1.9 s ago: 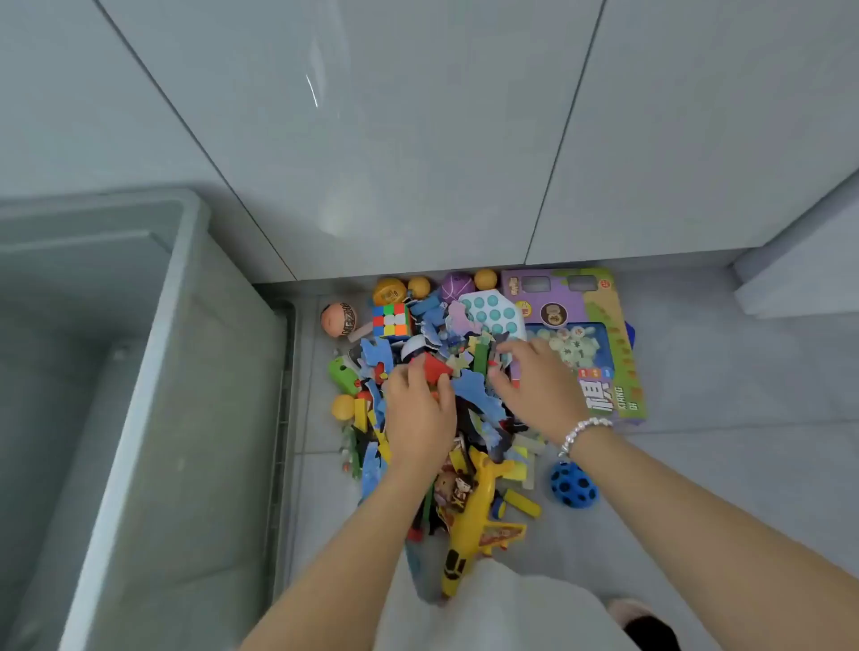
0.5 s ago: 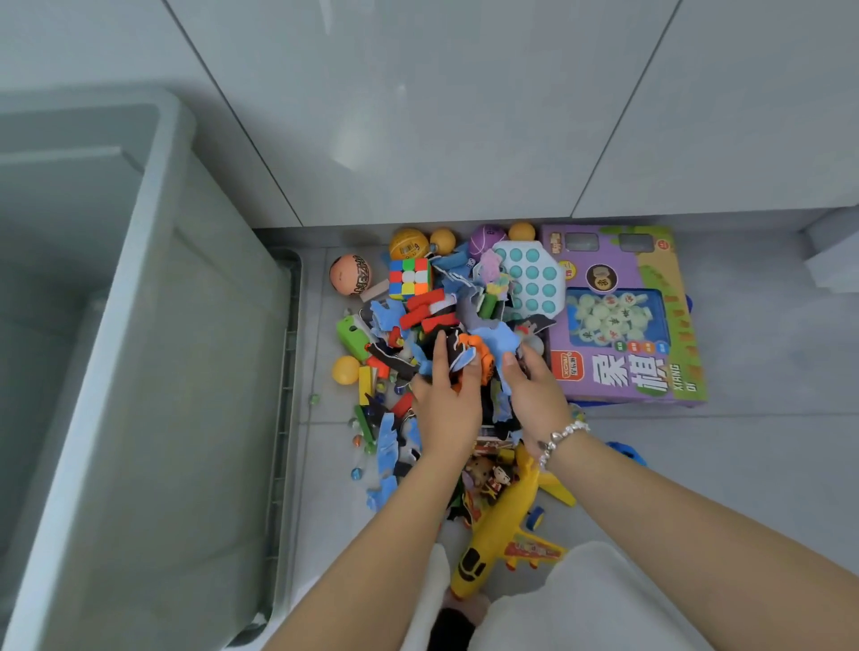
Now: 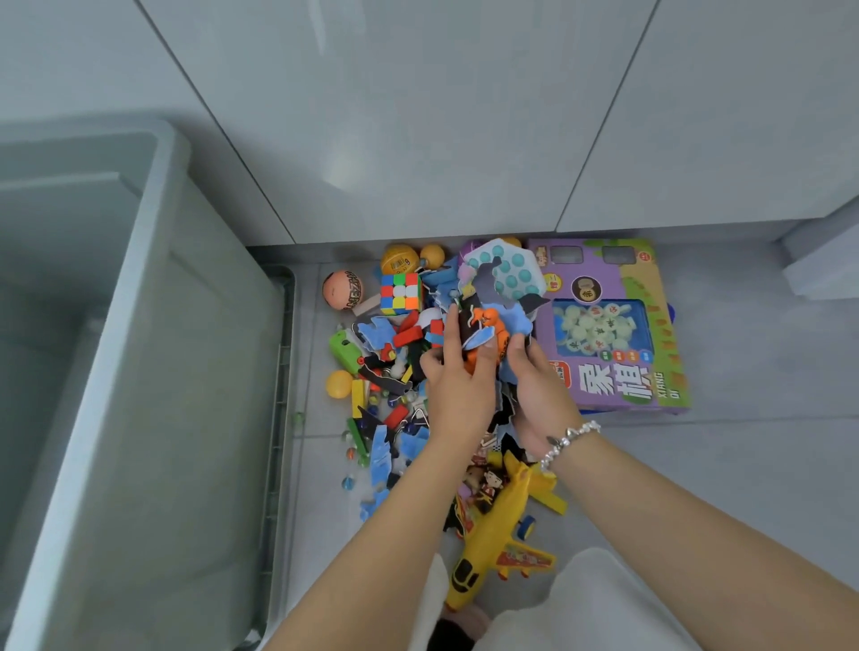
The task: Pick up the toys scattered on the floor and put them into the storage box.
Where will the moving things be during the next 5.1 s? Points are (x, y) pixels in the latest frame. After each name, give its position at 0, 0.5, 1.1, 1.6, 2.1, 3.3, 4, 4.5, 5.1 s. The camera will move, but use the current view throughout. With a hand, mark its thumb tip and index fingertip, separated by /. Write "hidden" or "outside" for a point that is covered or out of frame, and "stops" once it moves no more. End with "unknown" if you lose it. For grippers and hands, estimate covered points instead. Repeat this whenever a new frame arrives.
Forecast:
bunch of flat animal cutouts with orange toy: (493, 332) (445, 274) outside outside (45, 565) stops
white-edged puzzle cube: hidden hidden hidden hidden hidden (479, 376) (496, 389) (240, 277) outside
small card box with yellow block: hidden (467, 448) (467, 448) (467, 448) (467, 448) (467, 448) (450, 430) (98, 351) (27, 479)
left hand: (487, 331)/(451, 299) (446, 273)/(392, 234) outside outside (267, 353)/(277, 324) (442, 409)/(436, 391) (456, 421)/(443, 407) (73, 316)/(56, 300) outside
right hand: (512, 332)/(492, 319) (470, 276)/(444, 259) outside outside (306, 323)/(302, 333) (462, 391)/(487, 354) (484, 396)/(501, 361) (242, 286)/(272, 211) outside

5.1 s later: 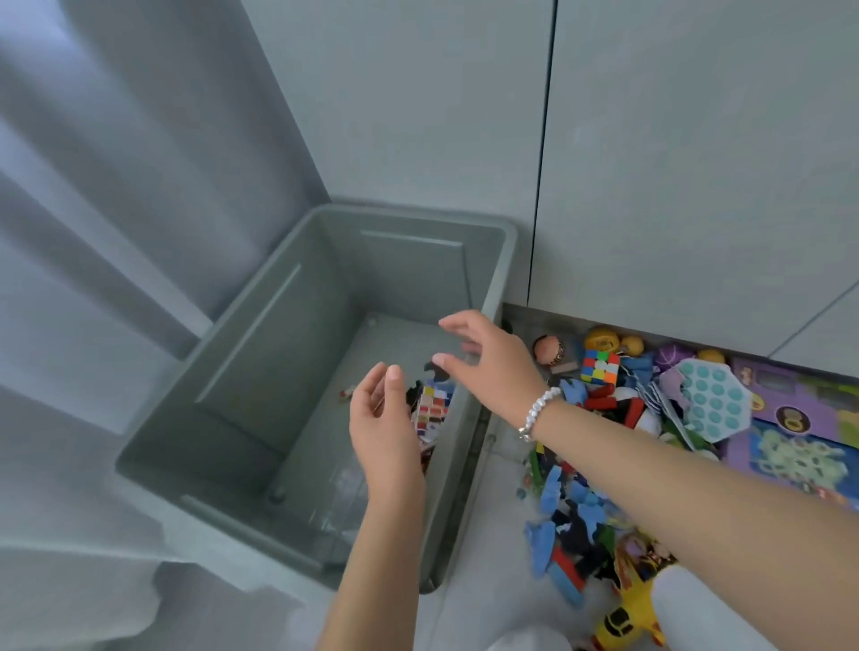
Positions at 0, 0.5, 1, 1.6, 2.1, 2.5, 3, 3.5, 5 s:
small card box with yellow block: (482, 396) (440, 437) hidden hidden hidden hidden hidden hidden hidden
yellow toy airplane: (635, 611) (635, 611) (648, 601) (661, 545) (656, 525) (658, 516) (635, 421) (432, 340) hidden
bunch of blue and black flat cutouts: (573, 513) (573, 513) (573, 513) (573, 513) (573, 513) (573, 513) (573, 513) (573, 513) (585, 494)
left hand: (391, 367)/(386, 361) (562, 413)/(554, 393) (630, 554)/(618, 550) (645, 536)/(625, 511) (658, 494)/(634, 464) (662, 491)/(651, 463) (631, 403)/(624, 368) (418, 303)/(393, 262) (606, 518)/(584, 490)
right hand: (434, 353)/(438, 319) (575, 446)/(574, 417) (647, 577)/(665, 559) (649, 550)/(667, 516) (643, 524)/(659, 476) (657, 512)/(662, 459) (631, 422)/(635, 363) (432, 336)/(422, 260) (694, 555)/(717, 525)

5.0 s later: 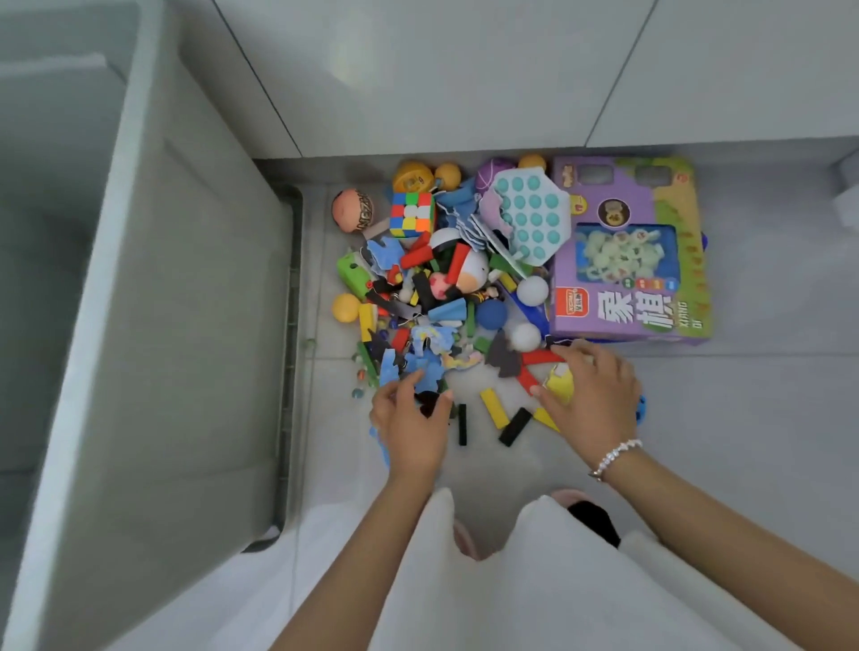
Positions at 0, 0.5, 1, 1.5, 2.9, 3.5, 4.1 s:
blue ball with holes: (636, 408) (600, 390) (566, 386) (532, 389) (542, 381) (528, 335) outside
boxy yellow toy: (560, 383) (568, 379) (546, 373) (509, 375) (518, 366) (495, 315) outside
bunch of blue and black flat cutouts: (421, 372) (432, 374) (433, 365) (399, 380) (444, 317) (390, 302) outside
left hand: (446, 389)/(422, 367) (468, 391)/(431, 352) (458, 369)/(428, 346) (425, 379)/(395, 384) (471, 329)/(436, 314) (414, 299)/(399, 301) outside
right hand: (535, 393)/(553, 353) (548, 394)/(580, 353) (531, 386)/(562, 354) (493, 391)/(517, 359) (501, 377)/(529, 353) (478, 329)/(505, 300) outside

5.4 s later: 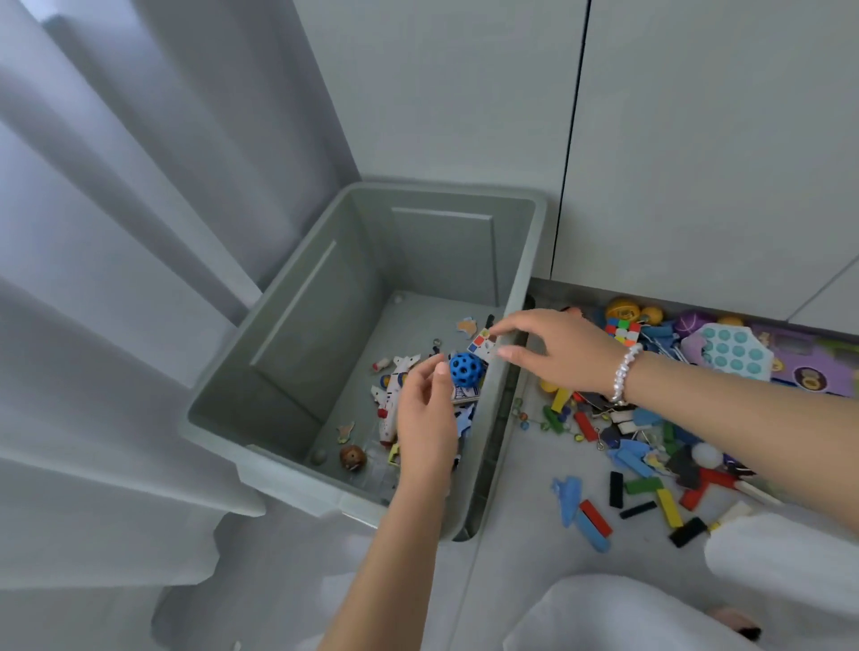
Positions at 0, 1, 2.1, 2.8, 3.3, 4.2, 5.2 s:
handful of blue, red and black blocks and cutout: (588, 518) (583, 508) (603, 475) (604, 467) (593, 465) (597, 478) (625, 446)
handful of black, green and yellow blocks: (648, 501) (645, 500) (652, 493) (656, 491) (644, 483) (650, 493) (677, 470)
left hand: (441, 360)/(447, 349) (601, 502)/(566, 486) (610, 465)/(611, 463) (634, 473)/(622, 466) (608, 466)/(595, 463) (612, 473)/(602, 473) (648, 446)/(616, 429)
right hand: (497, 344)/(484, 323) (627, 494)/(632, 486) (667, 495)/(653, 479) (660, 492)/(656, 485) (643, 473)/(642, 465) (646, 490)/(645, 479) (667, 463)/(693, 490)

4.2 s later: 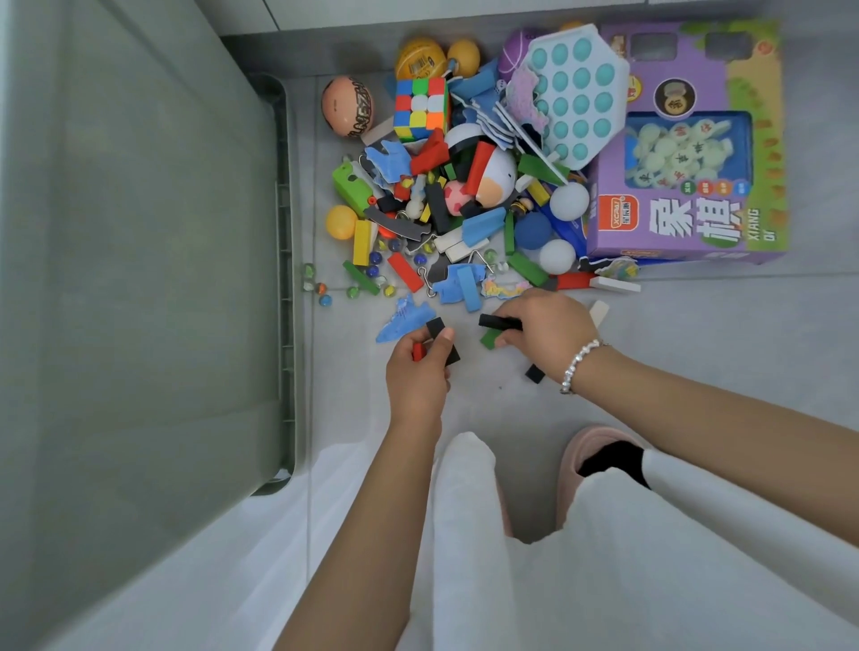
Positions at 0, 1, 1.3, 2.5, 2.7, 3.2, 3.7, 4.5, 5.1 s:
handful of blue, red and black blocks and cutout: (429, 340) (457, 283) (459, 285) (490, 329) (478, 328) (477, 324) (417, 276) outside hidden
handful of black, green and yellow blocks: (501, 326) (526, 289) (529, 289) (547, 297) (548, 295) (561, 296) (537, 246) outside hidden
left hand: (445, 327)/(437, 328) (484, 274)/(444, 263) (482, 287)/(447, 277) (506, 311)/(487, 331) (494, 307)/(479, 329) (491, 302)/(478, 323) (430, 250)/(424, 278) outside outside
right hand: (492, 331)/(492, 313) (510, 288)/(543, 313) (515, 286)/(539, 309) (517, 312)/(560, 278) (520, 309)/(561, 273) (533, 303)/(562, 274) (502, 253)/(535, 224) outside (108, 140)/(113, 144)

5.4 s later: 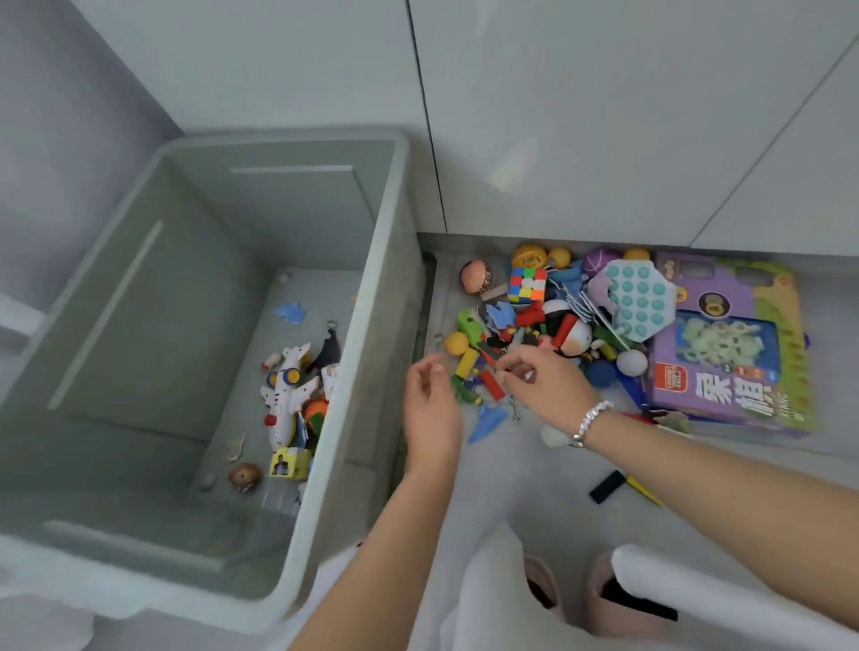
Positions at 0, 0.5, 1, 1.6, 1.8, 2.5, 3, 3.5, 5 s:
green block with marbles: (463, 391) (463, 391) (463, 391) (463, 387) (461, 386) (459, 386) (465, 343) (276, 394) hidden
white ping-pong ball: (554, 434) (554, 434) (558, 426) (561, 435) (561, 436) (561, 439) (527, 369) (325, 322) (285, 334)
left hand: (436, 366)/(445, 357) (451, 411)/(421, 395) (449, 385)/(432, 364) (473, 392)/(458, 377) (469, 386)/(460, 376) (464, 390)/(455, 383) (471, 340)/(475, 341) (250, 368)/(263, 355) (479, 406)/(470, 393)
right hand: (498, 373)/(496, 366) (551, 436)/(557, 410) (537, 424)/(547, 403) (537, 432)/(550, 412) (537, 431)/(549, 413) (537, 430)/(550, 413) (515, 350)/(519, 342) (260, 341)/(273, 305) (517, 403)/(522, 395)

